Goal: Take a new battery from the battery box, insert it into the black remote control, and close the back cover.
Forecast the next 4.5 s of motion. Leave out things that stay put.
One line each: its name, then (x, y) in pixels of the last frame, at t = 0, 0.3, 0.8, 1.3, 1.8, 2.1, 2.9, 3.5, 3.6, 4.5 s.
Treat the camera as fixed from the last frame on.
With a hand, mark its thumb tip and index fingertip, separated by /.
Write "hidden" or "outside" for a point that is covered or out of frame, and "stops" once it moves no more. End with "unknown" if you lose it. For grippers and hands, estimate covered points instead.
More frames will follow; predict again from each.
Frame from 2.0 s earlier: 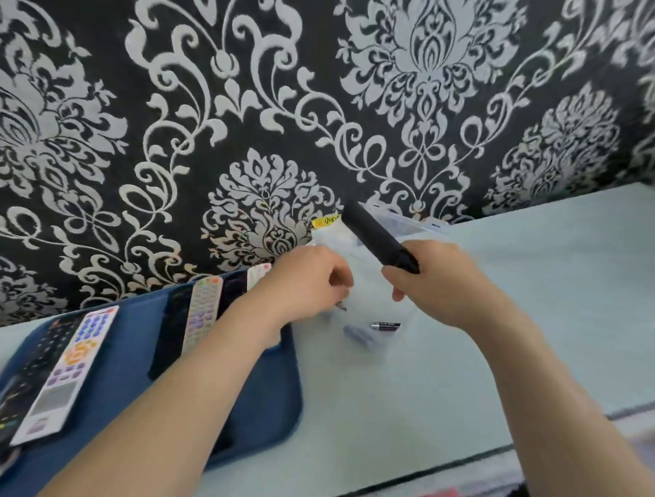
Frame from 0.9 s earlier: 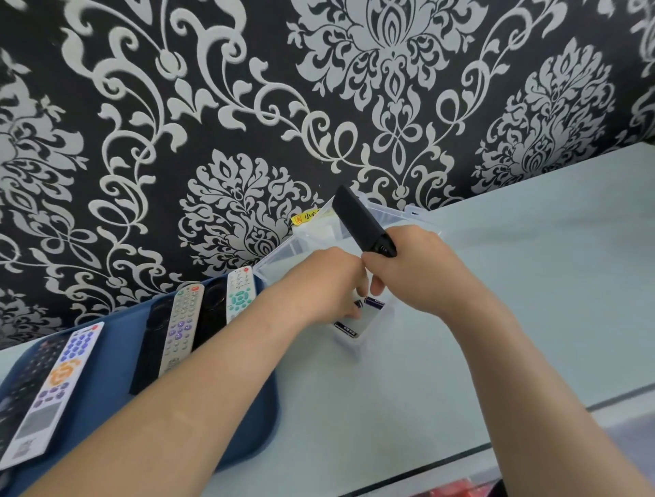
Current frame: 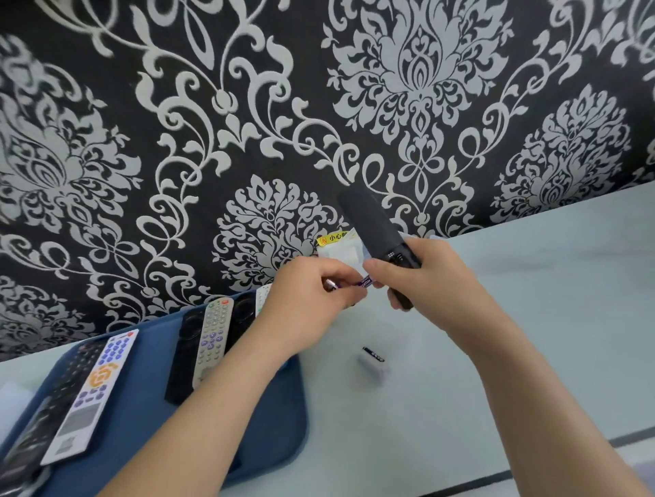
slim black remote control: (378, 244) (325, 242) (251, 284) (231, 303) (213, 310) (217, 306) (224, 303) (227, 315) (242, 328) (235, 376)
purple AAA battery: (353, 283) (292, 278) (214, 325) (198, 336) (196, 328) (206, 332) (231, 328) (250, 298) (255, 286) (220, 325)
purple AAA battery: (331, 284) (300, 300) (243, 328) (181, 360) (169, 354) (166, 355) (171, 343) (174, 335) stops
left hand: (366, 290)/(369, 287) (282, 311)/(291, 285) (203, 334)/(220, 317) (222, 345)/(207, 315) (219, 336)/(195, 306) (225, 334)/(205, 309) (196, 331)/(221, 309) (178, 329)/(199, 326) (182, 339)/(196, 317) (191, 329)/(173, 311)
right hand: (366, 264)/(381, 277) (301, 267)/(304, 272) (229, 300)/(230, 311) (247, 285)/(205, 317) (231, 303)/(191, 340) (234, 300)/(205, 332) (237, 336)/(215, 321) (242, 297)/(235, 273) (248, 288)/(243, 270) (213, 318)/(197, 303)

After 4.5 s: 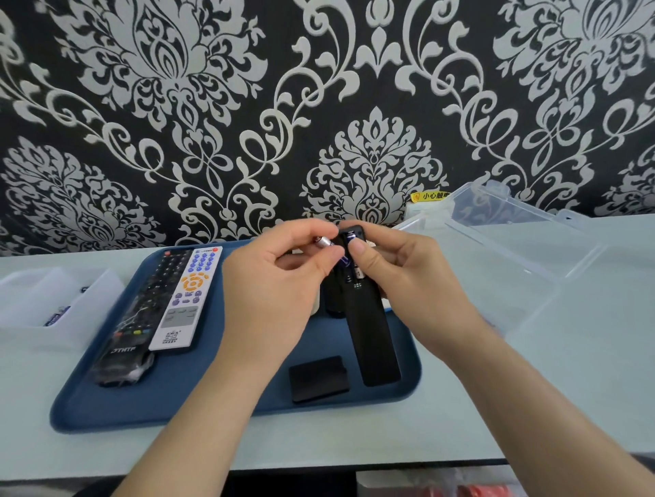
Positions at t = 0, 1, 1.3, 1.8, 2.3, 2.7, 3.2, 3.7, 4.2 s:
slim black remote control: (366, 305) (379, 313) (368, 312) (368, 321) (366, 316) (346, 340) (355, 257) (371, 259) (374, 259)
black battery cover: (318, 379) (318, 379) (318, 379) (318, 379) (325, 376) (298, 290) (303, 286) (327, 287) (334, 287)
purple AAA battery: (356, 252) (363, 259) (346, 257) (348, 260) (356, 262) (325, 304) hidden hidden hidden
purple AAA battery: (334, 251) (350, 257) (337, 261) (337, 262) (346, 265) (316, 309) hidden hidden hidden
left hand: (341, 248)/(340, 222) (354, 261)/(342, 215) (330, 247)/(334, 233) (331, 265)/(313, 237) (336, 382)/(331, 359) (310, 295)/(316, 290) (302, 281)/(310, 253) (345, 306)/(342, 267) (347, 306)/(349, 263)
right hand: (352, 243)/(334, 225) (358, 243)/(341, 236) (338, 269)/(322, 245) (337, 267)/(319, 272) (345, 262)/(330, 271) (323, 319)/(299, 293) (372, 224)/(352, 238) (388, 224)/(365, 237) (392, 223)/(370, 236)

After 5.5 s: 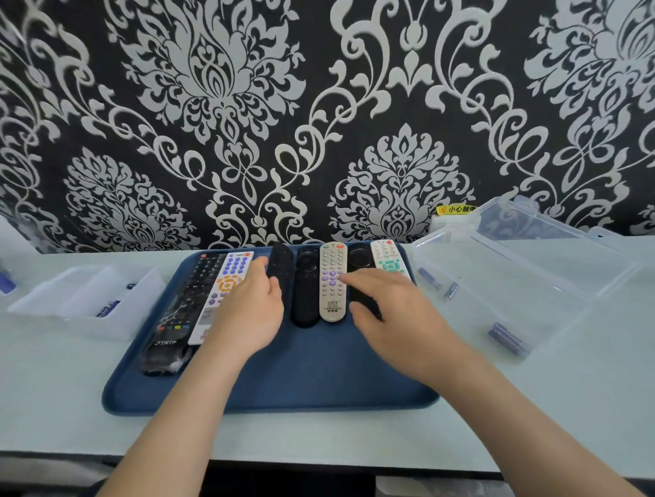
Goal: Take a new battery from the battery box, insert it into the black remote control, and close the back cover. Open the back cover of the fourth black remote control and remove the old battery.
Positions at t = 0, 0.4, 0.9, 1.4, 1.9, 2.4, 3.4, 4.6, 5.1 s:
slim black remote control: (281, 275) (287, 283) (279, 288) stops
white remote with dark labelled back: (221, 293) (221, 293) (221, 293) (220, 293) (258, 265) (366, 257) (380, 262) (372, 264) (367, 266)
dark grey battery cover: hidden hidden hidden hidden (243, 308) (355, 306) (343, 279) (340, 381) (340, 381)
left hand: (273, 273)/(267, 253) (281, 302)/(281, 288) (290, 310)/(296, 283) (235, 308)/(217, 287) (258, 269)/(260, 262) (357, 269)/(362, 243) (325, 274)/(355, 261) (380, 329)/(367, 301) (387, 333)/(367, 300)
right hand: (354, 300)/(337, 272) (319, 337)/(312, 306) (311, 353)/(316, 317) (315, 325)/(311, 307) (308, 297)/(299, 273) (359, 253)/(332, 248) (385, 246)/(358, 256) (379, 245)/(356, 266) (374, 244)/(353, 275)

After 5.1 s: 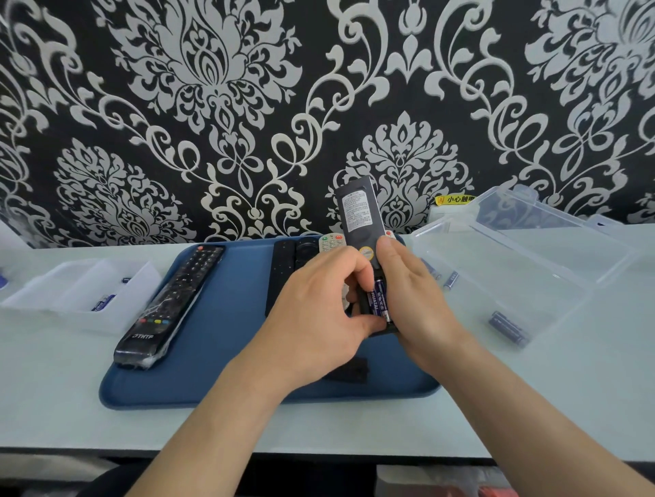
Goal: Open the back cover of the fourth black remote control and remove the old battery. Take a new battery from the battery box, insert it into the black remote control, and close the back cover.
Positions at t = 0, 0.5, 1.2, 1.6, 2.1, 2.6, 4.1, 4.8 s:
white remote with dark labelled back: (367, 254) (369, 254) (385, 283) (382, 297) (378, 293) (378, 296) (223, 287) (221, 235)
purple AAA battery: (372, 299) (356, 274) hidden hidden hidden hidden hidden hidden
purple AAA battery: (382, 298) (385, 290) (385, 220) (368, 237) (360, 246) (356, 249) hidden hidden
left hand: (388, 322)/(368, 289) (355, 270)/(371, 226) (368, 263)/(382, 260) (362, 265)/(359, 236) (364, 267)/(352, 232) (362, 262)/(354, 232) (150, 210)/(166, 228) (188, 264)/(188, 244)
right hand: (374, 233)/(353, 264) (361, 258)/(349, 265) (367, 233)/(363, 223) (359, 252)/(354, 239) (359, 239)/(350, 245) (355, 230)/(354, 249) (180, 218)/(176, 234) (244, 174)/(231, 171)

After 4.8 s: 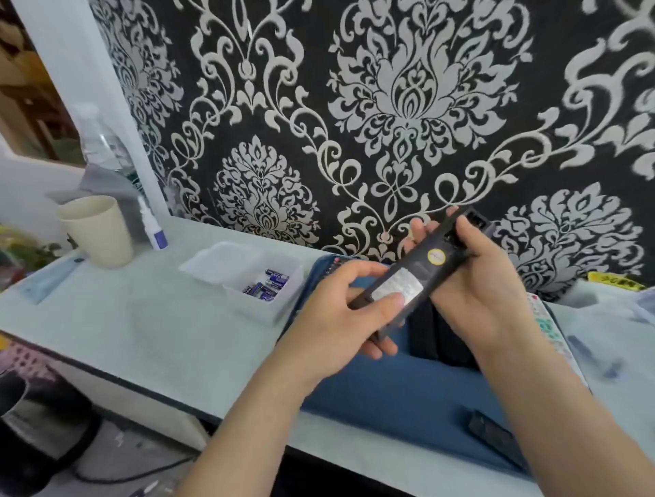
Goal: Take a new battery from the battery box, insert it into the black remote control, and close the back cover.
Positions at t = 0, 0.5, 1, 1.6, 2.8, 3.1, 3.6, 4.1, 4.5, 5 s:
white remote with dark labelled back: (422, 272) (575, 300) outside outside outside outside outside (644, 299) (595, 305) (625, 307)
purple AAA battery: hidden hidden hidden hidden outside outside outside (630, 341) (645, 354) (651, 351)
purple AAA battery: hidden hidden hidden hidden outside outside outside (587, 347) (591, 344) (591, 377)
left hand: (399, 295)/(393, 273) (502, 252)/(507, 220) (654, 349)/(617, 355) outside outside outside outside (629, 355)/outside (649, 356)/outside (647, 375)/(654, 358)
right hand: (451, 217)/(438, 211) (609, 345)/(572, 319) outside outside outside outside outside outside/(609, 308) (641, 313)/(568, 308) outside/(583, 307)

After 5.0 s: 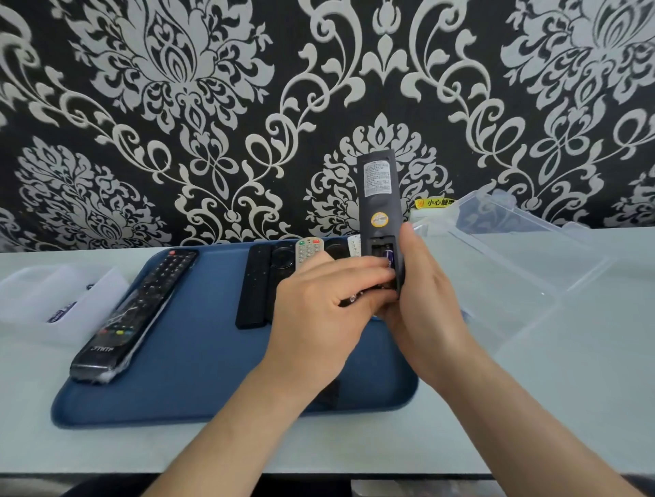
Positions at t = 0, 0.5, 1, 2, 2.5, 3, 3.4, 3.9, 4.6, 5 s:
white remote with dark labelled back: (382, 225) (365, 227) (364, 221) (365, 231) (352, 230) (365, 231) (337, 225) (317, 252) (341, 252) (358, 246)
dark grey battery cover: (327, 392) (327, 392) (327, 392) (327, 392) (327, 392) (327, 392) (327, 392) (327, 392) (292, 316) (325, 286)
purple AAA battery: (390, 260) (371, 263) (371, 271) (378, 264) (367, 274) (377, 272) (364, 280) (348, 304) (357, 290) (370, 280)
purple AAA battery: (348, 300) (327, 281) (320, 270) (305, 246) (351, 265) (366, 275) (356, 282) (340, 306) (348, 292) (361, 280)
left hand: (391, 284)/(393, 266) (377, 286)/(378, 268) (374, 278)/(370, 235) (311, 240)/(333, 243) (356, 261)/(352, 247) (357, 261)/(360, 245) (367, 264)/(351, 254) (349, 291)/(348, 302) (310, 323)/(314, 321) (328, 295)/(337, 264)
right hand: (400, 223)/(361, 236) (377, 232)/(346, 244) (367, 263)/(341, 239) (361, 257)/(345, 248) (367, 229)/(334, 252) (369, 242)/(346, 250) (339, 287)/(331, 244) (327, 315)/(314, 279) (321, 302)/(325, 275) (333, 292)/(330, 271)

